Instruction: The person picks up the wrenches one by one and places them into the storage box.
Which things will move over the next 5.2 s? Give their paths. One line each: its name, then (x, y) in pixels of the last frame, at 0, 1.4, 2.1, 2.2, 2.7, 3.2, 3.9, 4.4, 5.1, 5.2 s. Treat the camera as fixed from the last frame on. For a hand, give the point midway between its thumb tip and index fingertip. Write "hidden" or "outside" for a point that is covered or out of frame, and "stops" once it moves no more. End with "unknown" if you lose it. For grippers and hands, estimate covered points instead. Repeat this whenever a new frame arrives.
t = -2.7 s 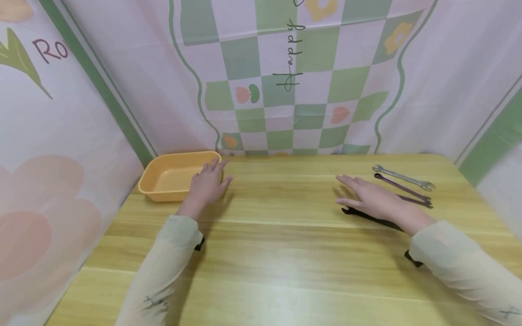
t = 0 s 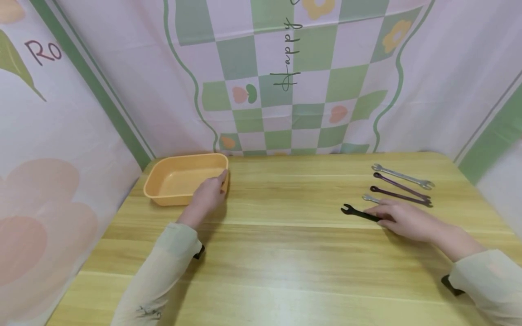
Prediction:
orange plastic storage box: (187, 179) (208, 179) (216, 180) (218, 180) (224, 182) (230, 183) (238, 183) (244, 185) (250, 186) (251, 186)
left hand: (235, 180) (258, 182) (268, 186) (269, 186) (276, 187) (283, 188) (291, 189) (297, 190) (304, 190) (305, 189)

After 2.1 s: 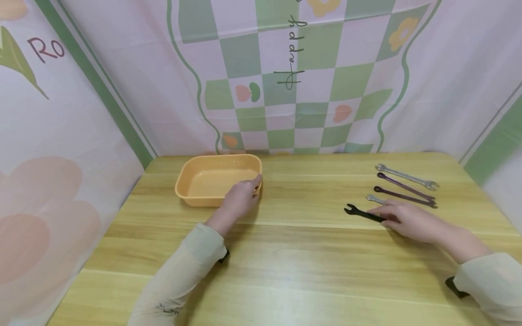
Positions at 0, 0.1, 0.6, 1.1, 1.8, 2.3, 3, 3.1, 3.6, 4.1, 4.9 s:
orange plastic storage box: (219, 179) (220, 179) (226, 181) (233, 182) (241, 183) (246, 184) (253, 185) (254, 185) (257, 186) (263, 187) (271, 189)
left hand: (271, 186) (272, 185) (279, 186) (285, 188) (294, 189) (300, 190) (307, 190) (308, 189) (311, 190) (317, 191) (326, 193)

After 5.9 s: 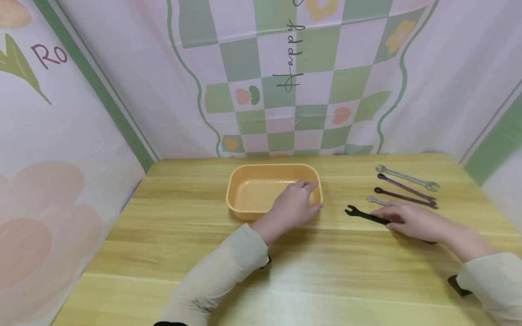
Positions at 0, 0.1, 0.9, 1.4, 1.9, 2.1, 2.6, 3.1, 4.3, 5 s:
black wrench: (385, 222) (385, 222) (385, 222) (388, 223) (386, 221) (386, 220) (386, 213) (384, 202) (361, 184) (334, 182)
left hand: (331, 192) (329, 190) (294, 182) (266, 181) (253, 187) (252, 189) stops
right hand: (388, 219) (388, 219) (390, 222) (389, 222) (387, 221) (388, 219) (388, 211) (386, 202) (364, 183) (339, 183)

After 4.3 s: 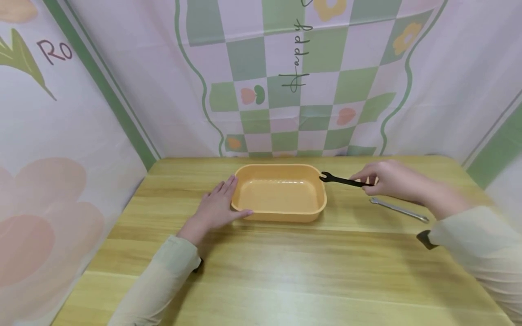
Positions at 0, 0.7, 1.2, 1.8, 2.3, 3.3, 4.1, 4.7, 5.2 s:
black wrench: (365, 185) (338, 183) (321, 182) (306, 184) (297, 186) (279, 193) (276, 197) (276, 201) (274, 204)
right hand: (368, 184) (343, 183) (327, 181) (313, 184) (303, 186) (285, 194) (280, 199) (280, 202) (279, 205)

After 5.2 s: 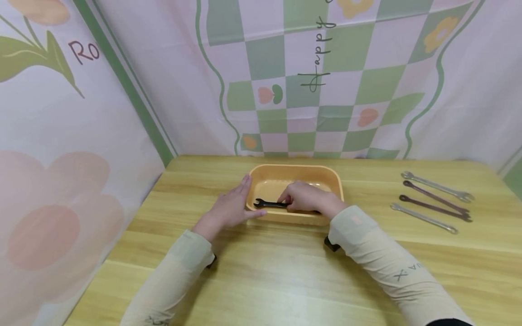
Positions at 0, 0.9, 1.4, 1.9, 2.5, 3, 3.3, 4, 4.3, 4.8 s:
right hand: (294, 206) (293, 209) (293, 209) (293, 210) (292, 211) (293, 205) (295, 202) (306, 196) (313, 193) (325, 192)

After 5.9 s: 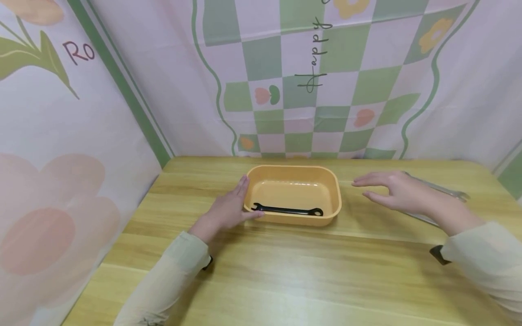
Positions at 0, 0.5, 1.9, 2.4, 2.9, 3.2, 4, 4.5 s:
right hand: (369, 190) (390, 195) (419, 212) (422, 216) (420, 217) (422, 215) (427, 215) (427, 214)

